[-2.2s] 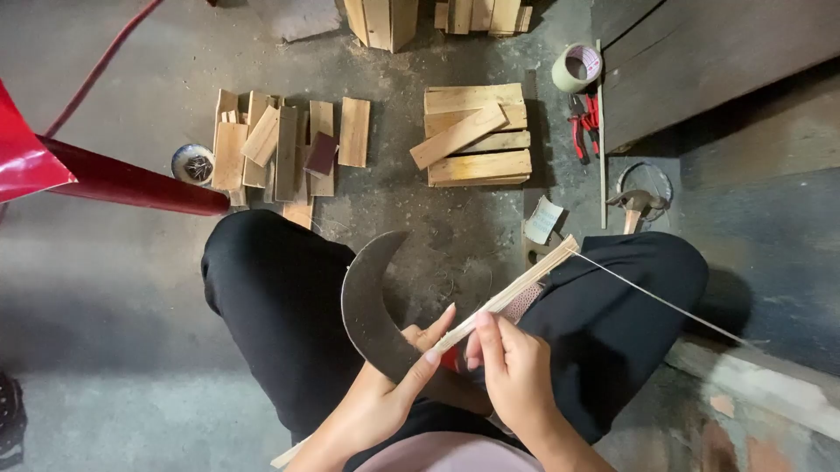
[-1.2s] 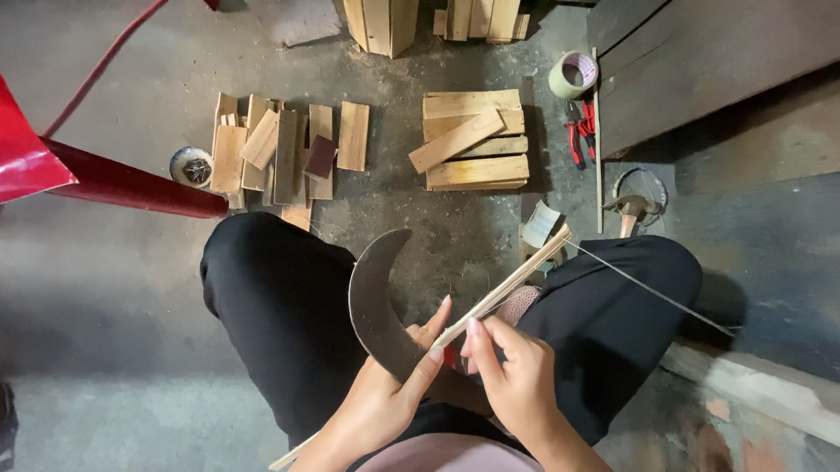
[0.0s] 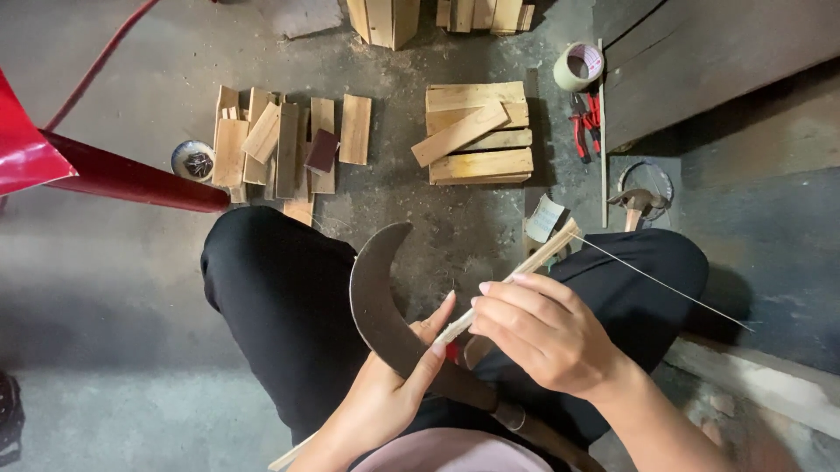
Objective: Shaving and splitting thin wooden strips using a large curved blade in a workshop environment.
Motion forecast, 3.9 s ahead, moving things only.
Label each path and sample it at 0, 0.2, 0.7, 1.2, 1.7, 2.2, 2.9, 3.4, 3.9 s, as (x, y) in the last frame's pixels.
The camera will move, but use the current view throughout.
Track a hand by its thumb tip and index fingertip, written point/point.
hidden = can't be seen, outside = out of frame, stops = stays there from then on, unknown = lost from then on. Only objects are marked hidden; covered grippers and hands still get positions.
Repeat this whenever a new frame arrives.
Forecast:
thin wood sliver: (663, 283) (660, 278) (660, 273) (669, 280) (682, 286) (654, 257) (703, 249) (810, 264) hidden
right hand: (476, 320)/(470, 312) (478, 347)/(472, 339) (488, 318)/(479, 310) (460, 379)/(462, 376) (474, 385)/(489, 380) (528, 364)/(541, 361) (766, 212)/(772, 221) (812, 268)/(814, 260) (766, 313)/(780, 302)

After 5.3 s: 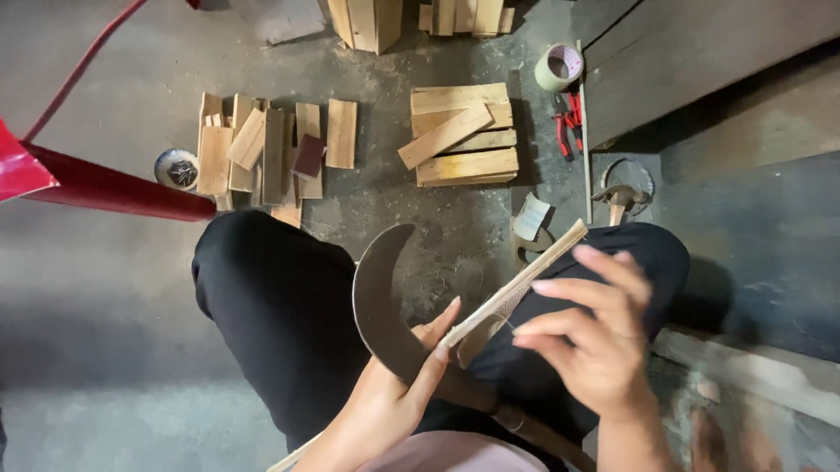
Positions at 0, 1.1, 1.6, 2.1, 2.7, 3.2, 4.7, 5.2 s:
large curved blade with wooden handle: (394, 344) (393, 353) (405, 350) (442, 334) (414, 311) (408, 304) (432, 282) (453, 280)
long pale wooden strip: (444, 345) (440, 348) (450, 346) (467, 342) (380, 334) (377, 324) stops
left hand: (442, 354)/(456, 305) (441, 363)/(452, 304) (447, 362)/(459, 303) (480, 397)/(467, 300) (380, 343)/(393, 305) (385, 332)/(391, 314) (368, 351)/(382, 325) (365, 349)/(379, 327)
right hand: (512, 329)/(525, 329) (541, 391)/(552, 404) (756, 391)/(802, 350) (486, 427)/(490, 407) (450, 381)/(446, 364) (445, 364)/(464, 344) (465, 353)/(486, 325) (474, 344)/(499, 315)

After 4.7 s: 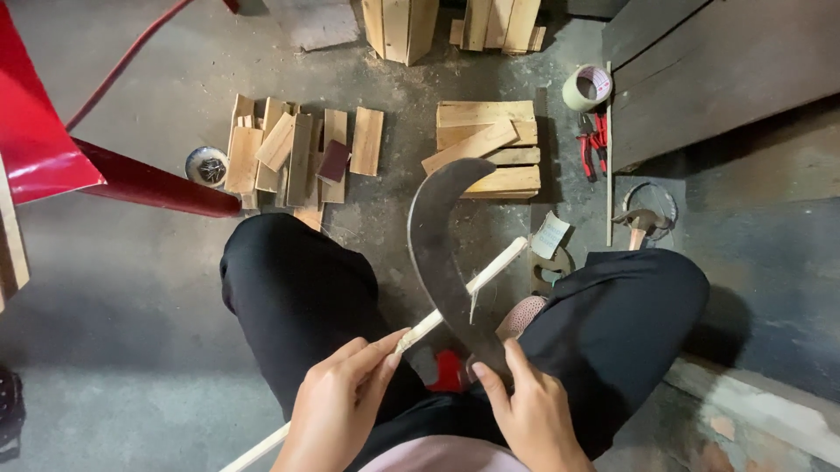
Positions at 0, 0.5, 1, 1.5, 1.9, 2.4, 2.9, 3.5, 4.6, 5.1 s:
large curved blade with wooden handle: (453, 299) (473, 299) (476, 293) (443, 302) (459, 298) (812, 288) (735, 352) (407, 337) (393, 337) (413, 334)
long pale wooden strip: (399, 346) (397, 345) (395, 344) (399, 341) (404, 352) (415, 342) (440, 333) (426, 325) (422, 325) (437, 325)
left hand: (390, 366)/(405, 341) (387, 364)/(402, 343) (392, 356)/(407, 335) (391, 358)/(400, 342) (400, 367)/(409, 353) (414, 354)/(426, 338) (443, 341)/(457, 321) (414, 361)/(436, 307) (402, 357)/(413, 381) (409, 358)/(416, 388)
right hand: (483, 373)/(505, 345) (493, 364)/(519, 336) (498, 368)/(516, 333) (471, 360)/(487, 320) (483, 363)/(496, 308) (748, 348)/(804, 312) (711, 382)/(697, 392) (458, 396)/(469, 324) (435, 387)/(454, 369) (453, 386)/(477, 359)

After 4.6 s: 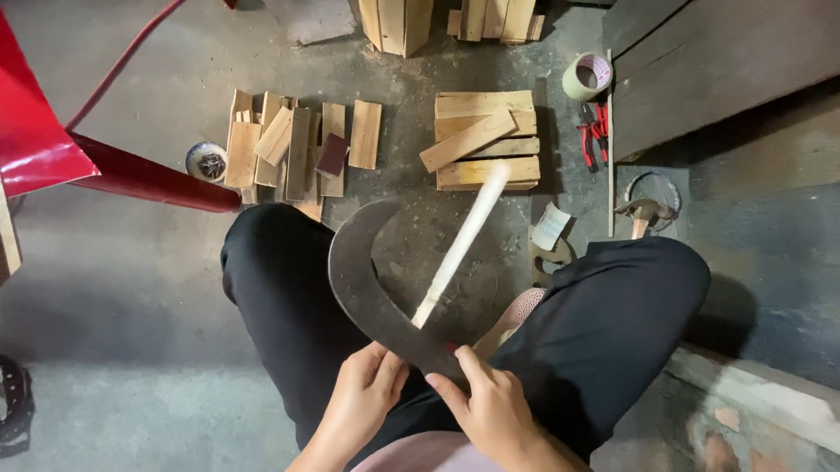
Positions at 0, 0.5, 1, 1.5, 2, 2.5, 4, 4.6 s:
large curved blade with wooden handle: (391, 329) (412, 326) (414, 325) (425, 320) (439, 324) (436, 322) (412, 345) (442, 322)
long pale wooden strip: (420, 317) (434, 317) (438, 313) (437, 300) (439, 295) (437, 295) (442, 301) (441, 288)
left hand: (400, 349)/(412, 373) (406, 350)/(413, 379) (411, 347)/(415, 378) (402, 348)/(406, 379) (403, 344)/(404, 375) (401, 342)/(403, 374) (402, 349)/(399, 385) (397, 343)/(398, 376)
right hand: (433, 378)/(452, 360) (451, 377)/(475, 350) (459, 379)/(483, 351) (467, 372)/(494, 348) (477, 375)/(502, 349) (477, 375)/(501, 344) (474, 392)/(500, 364) (492, 376)/(520, 362)

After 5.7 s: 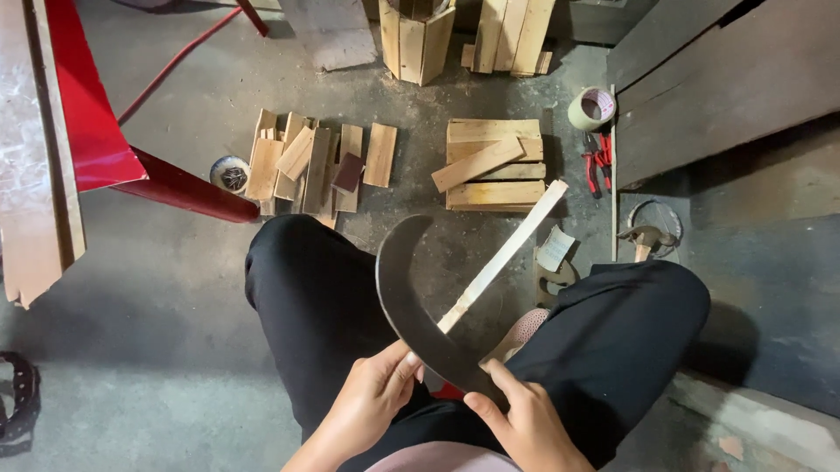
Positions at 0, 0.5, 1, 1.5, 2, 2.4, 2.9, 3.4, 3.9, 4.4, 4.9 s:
large curved blade with wooden handle: (423, 337) (430, 320) (456, 302) (474, 264) (479, 269) (456, 334) (479, 270) (629, 271) (539, 278) (560, 274) (530, 277)
long pale wooden strip: (457, 311) (476, 321) (484, 314) (469, 302) (471, 291) (480, 293) (473, 291) (477, 288) (552, 313) (564, 310) (538, 309)
left hand: (418, 353)/(418, 384) (428, 366)/(439, 385) (420, 373)/(427, 390) (409, 371)/(413, 397) (409, 365)/(408, 389) (420, 360)/(419, 378) (409, 365)/(408, 382) (412, 367)/(411, 382) (441, 380)/(443, 376) (288, 361)/(290, 335) (482, 367)/(462, 305)
right hand: (470, 395)/(485, 367) (475, 377)/(460, 323) (487, 360)/(479, 308) (516, 345)/(533, 296) (524, 348)/(540, 305) (500, 397)/(508, 347) (522, 344)/(536, 312) (615, 324)/(582, 302) (555, 333)/(517, 318) (572, 324)/(534, 313) (552, 323)/(515, 313)

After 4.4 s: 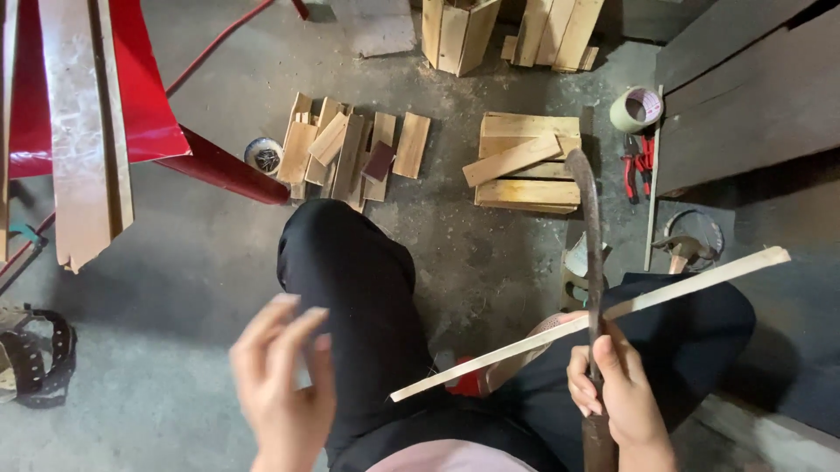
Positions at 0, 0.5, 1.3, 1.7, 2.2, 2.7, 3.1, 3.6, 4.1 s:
large curved blade with wooden handle: (596, 282) (564, 282) (467, 310) (480, 309) (485, 308) (480, 312) (454, 339) (463, 337) (503, 307)
long pale wooden strip: (597, 319) (571, 315) (499, 299) (509, 302) (516, 301) (504, 293) (498, 299) (509, 300) (511, 298)
left hand: (317, 346)/(321, 321) (509, 370)/(494, 305) (463, 348)/(466, 374) (457, 351)/(459, 384) (461, 349)/(460, 379) (448, 347)/(449, 372) (442, 355)/(457, 352) (448, 353)/(458, 358) (449, 349)/(449, 375)
right hand: (605, 334)/(564, 319) (584, 331)/(545, 317) (494, 368)/(512, 365) (505, 364)/(533, 349) (513, 360)/(549, 344) (517, 366)/(551, 346) (496, 392)/(529, 368) (504, 396)/(536, 371) (532, 375)/(560, 361)

